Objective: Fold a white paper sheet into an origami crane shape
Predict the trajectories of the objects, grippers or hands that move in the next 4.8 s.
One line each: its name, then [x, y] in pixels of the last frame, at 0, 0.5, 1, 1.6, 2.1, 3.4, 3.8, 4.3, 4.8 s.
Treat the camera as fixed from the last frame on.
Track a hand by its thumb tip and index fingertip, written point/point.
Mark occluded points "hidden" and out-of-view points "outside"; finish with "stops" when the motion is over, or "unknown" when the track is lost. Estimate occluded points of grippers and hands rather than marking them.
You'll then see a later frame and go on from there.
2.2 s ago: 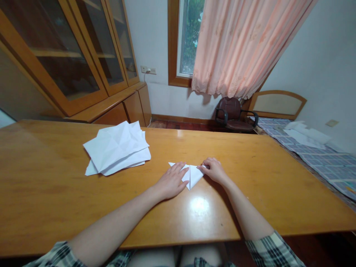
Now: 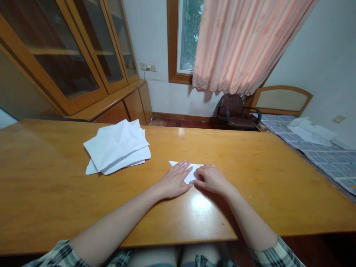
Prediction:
left hand: [192, 186]/[193, 168] [192, 188]/[193, 168] [193, 188]/[193, 168] [192, 189]/[192, 168] [192, 189]/[192, 168] [182, 168]/[185, 161] [171, 158]/[171, 152] [176, 159]/[181, 154] [192, 180]/[189, 163]
right hand: [193, 182]/[200, 182] [193, 185]/[200, 182] [194, 179]/[205, 169] [209, 164]/[221, 161] [210, 158]/[215, 160] [189, 172]/[198, 172] stops

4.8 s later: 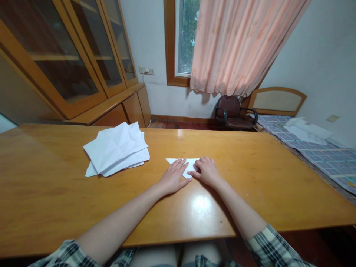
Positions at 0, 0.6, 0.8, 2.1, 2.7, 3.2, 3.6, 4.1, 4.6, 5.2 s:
folded white origami paper: [186, 166] [187, 166] [187, 166] [188, 154] [188, 161] [187, 165] [187, 167] [188, 171] [188, 170] [188, 163]
left hand: [191, 180]/[188, 164] [190, 180]/[188, 164] [189, 180]/[189, 165] [185, 163]/[182, 154] [182, 161]/[182, 157] [182, 162]/[184, 158] [183, 163]/[185, 159] [185, 166]/[190, 162] [184, 166]/[188, 161] [182, 160]/[183, 155]
right hand: [189, 171]/[198, 171] [205, 156]/[211, 159] [205, 156]/[204, 155] [193, 167]/[194, 150] [196, 162]/[200, 157] [192, 166]/[189, 167] [193, 165]/[189, 166] [193, 165]/[189, 163] [197, 163]/[201, 157] [195, 163]/[194, 166]

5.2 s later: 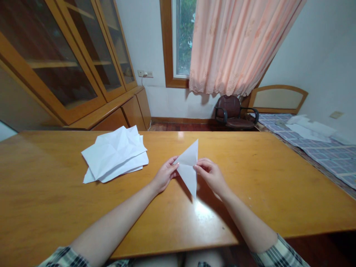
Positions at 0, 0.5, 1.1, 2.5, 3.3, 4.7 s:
folded white origami paper: [188, 166] [191, 164] [187, 175] [188, 167] [184, 181] [182, 186]
left hand: [181, 164]/[182, 158] [186, 168]/[182, 155] [184, 166]/[187, 161] [180, 165]/[181, 155] [181, 164]/[184, 172] [181, 164]/[179, 173]
right hand: [195, 166]/[193, 169] [195, 167]/[194, 171] [189, 173]/[192, 176] [203, 167]/[194, 159] [198, 172]/[187, 171] [188, 174]/[192, 181]

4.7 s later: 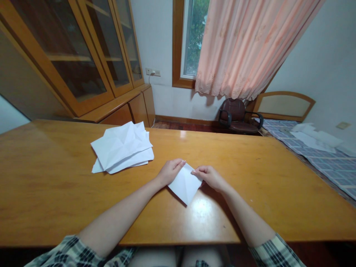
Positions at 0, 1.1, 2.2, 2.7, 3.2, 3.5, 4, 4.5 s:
folded white origami paper: [185, 183] [190, 167] [190, 171] [191, 173] [192, 175] [192, 175] [191, 177] [192, 179]
left hand: [186, 162]/[183, 171] [181, 159]/[181, 164] [179, 167]/[172, 171] [189, 178]/[193, 169] [188, 179]/[193, 170] unknown
right hand: [192, 172]/[195, 179] [199, 162]/[200, 167] [200, 166]/[204, 172] [203, 165]/[203, 169] [207, 171]/[201, 170] [206, 170]/[201, 170] [202, 175]/[199, 175] [195, 171]/[198, 173]

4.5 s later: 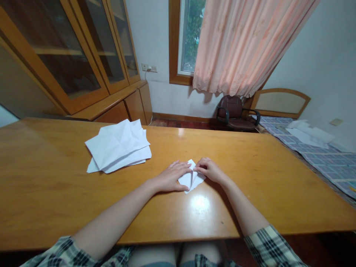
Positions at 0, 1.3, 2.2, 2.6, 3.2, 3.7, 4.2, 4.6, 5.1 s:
left hand: [187, 192]/[194, 172] [190, 193]/[194, 166] [189, 195]/[193, 179] [194, 187]/[193, 179] [193, 198]/[192, 178] [193, 197]/[193, 176] [193, 198]/[193, 176] [193, 197]/[193, 174] [194, 196]/[193, 168]
right hand: [193, 169]/[196, 171] [194, 169]/[195, 169] [193, 168]/[196, 168] [194, 169]/[195, 168] [194, 169]/[196, 167] [192, 188]/[195, 166] [197, 171]/[202, 160] [198, 167]/[204, 159] [197, 167]/[202, 159]

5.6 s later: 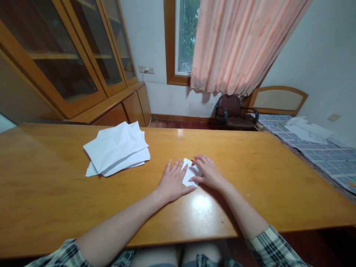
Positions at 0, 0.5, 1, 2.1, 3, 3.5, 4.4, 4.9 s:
left hand: [196, 188]/[190, 166] [177, 182]/[184, 168] [178, 175]/[180, 172] [189, 166]/[183, 168] stops
right hand: [191, 181]/[192, 167] [193, 174]/[192, 169] [193, 174]/[191, 170] [194, 180]/[191, 175] [194, 189]/[194, 187] [197, 187]/[195, 187] [188, 186]/[195, 181] [192, 198]/[196, 181]

